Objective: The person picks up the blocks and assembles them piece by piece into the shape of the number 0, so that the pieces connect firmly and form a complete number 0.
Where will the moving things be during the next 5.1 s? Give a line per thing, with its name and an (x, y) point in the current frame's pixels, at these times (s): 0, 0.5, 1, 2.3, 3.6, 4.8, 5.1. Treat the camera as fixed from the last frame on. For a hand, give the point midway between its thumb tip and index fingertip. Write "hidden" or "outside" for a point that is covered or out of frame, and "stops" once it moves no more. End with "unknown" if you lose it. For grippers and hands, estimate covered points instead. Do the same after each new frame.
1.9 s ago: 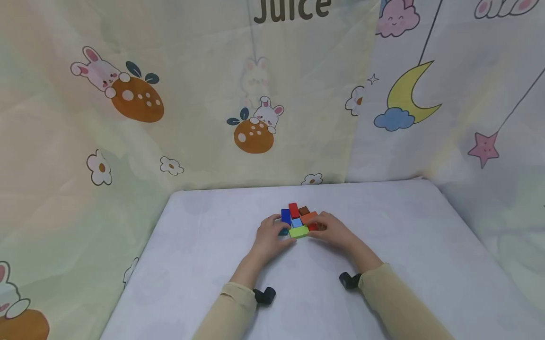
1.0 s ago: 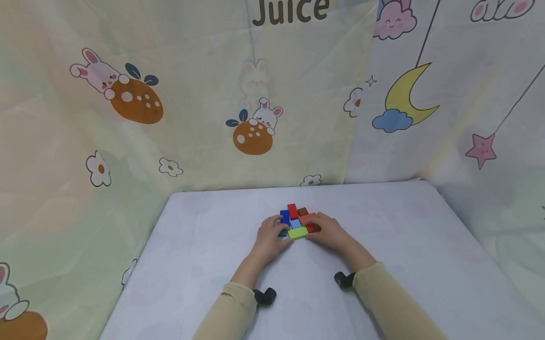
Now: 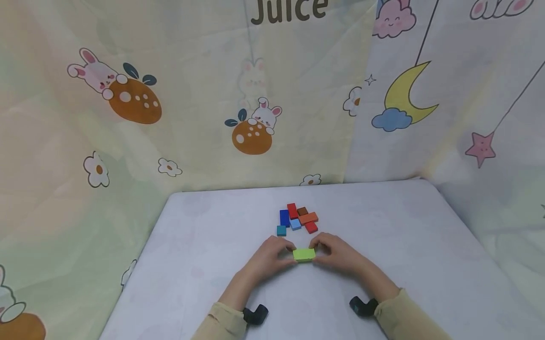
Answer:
small red square block: (312, 228) (312, 228) (312, 228) (312, 228) (320, 243) (319, 249) (320, 250)
right hand: (313, 256) (313, 262) (313, 262) (315, 229) (322, 246) (321, 252) (321, 253)

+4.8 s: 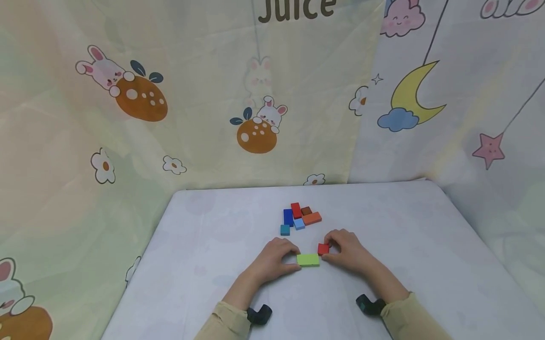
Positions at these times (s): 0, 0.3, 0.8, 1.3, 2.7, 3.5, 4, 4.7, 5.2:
teal square block: (285, 230) (285, 230) (285, 230) (285, 230) (285, 230) (288, 241) (290, 251) stops
left hand: (304, 263) (303, 263) (303, 263) (303, 263) (284, 232) (287, 244) (289, 254) stops

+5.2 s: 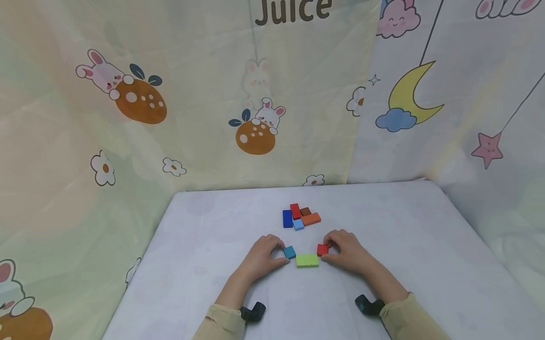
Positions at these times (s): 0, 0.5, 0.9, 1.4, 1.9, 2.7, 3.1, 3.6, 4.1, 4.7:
orange rectangular block: (311, 219) (311, 219) (311, 219) (311, 219) (310, 220) (320, 228) (320, 228) (321, 227) (321, 225) (320, 231)
right hand: (325, 253) (325, 253) (326, 243) (322, 216) (319, 218) (329, 225) (325, 223) (324, 225) (322, 223) (323, 232)

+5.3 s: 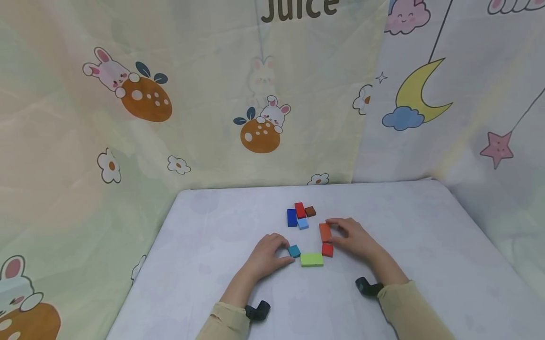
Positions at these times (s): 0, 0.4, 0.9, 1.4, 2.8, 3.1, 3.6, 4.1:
dark blue rectangular block: (292, 217) (292, 217) (292, 217) (292, 217) (292, 217) (292, 217) (290, 219) (291, 231)
left hand: (294, 256) (293, 256) (294, 256) (293, 256) (290, 219) (291, 219) (291, 220) (291, 232)

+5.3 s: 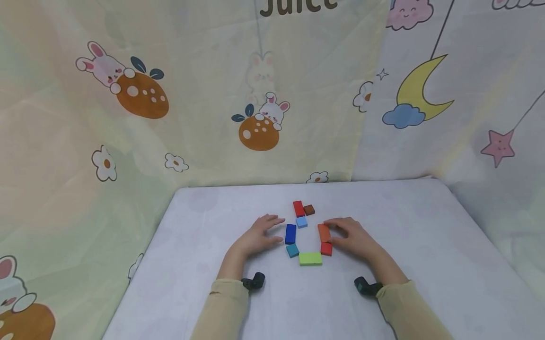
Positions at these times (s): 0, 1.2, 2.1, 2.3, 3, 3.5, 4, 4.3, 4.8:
light blue square block: (301, 222) (301, 222) (301, 222) (301, 221) (302, 220) (316, 216) stops
right hand: (328, 233) (327, 234) (309, 218) (304, 220) (305, 221) (318, 215) stops

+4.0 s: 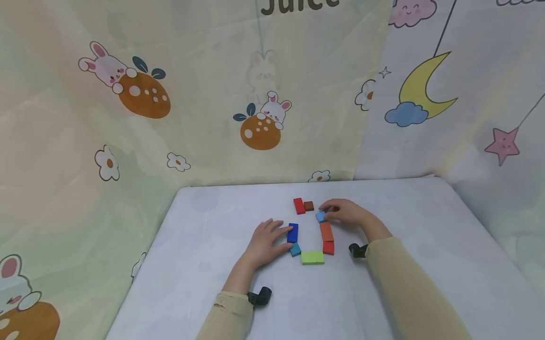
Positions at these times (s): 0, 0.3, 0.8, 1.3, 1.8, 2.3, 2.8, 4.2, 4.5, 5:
brown square block: (308, 206) (308, 206) (308, 206) (308, 206) (308, 206) (308, 206) (308, 206) (310, 205) (310, 203) (293, 212)

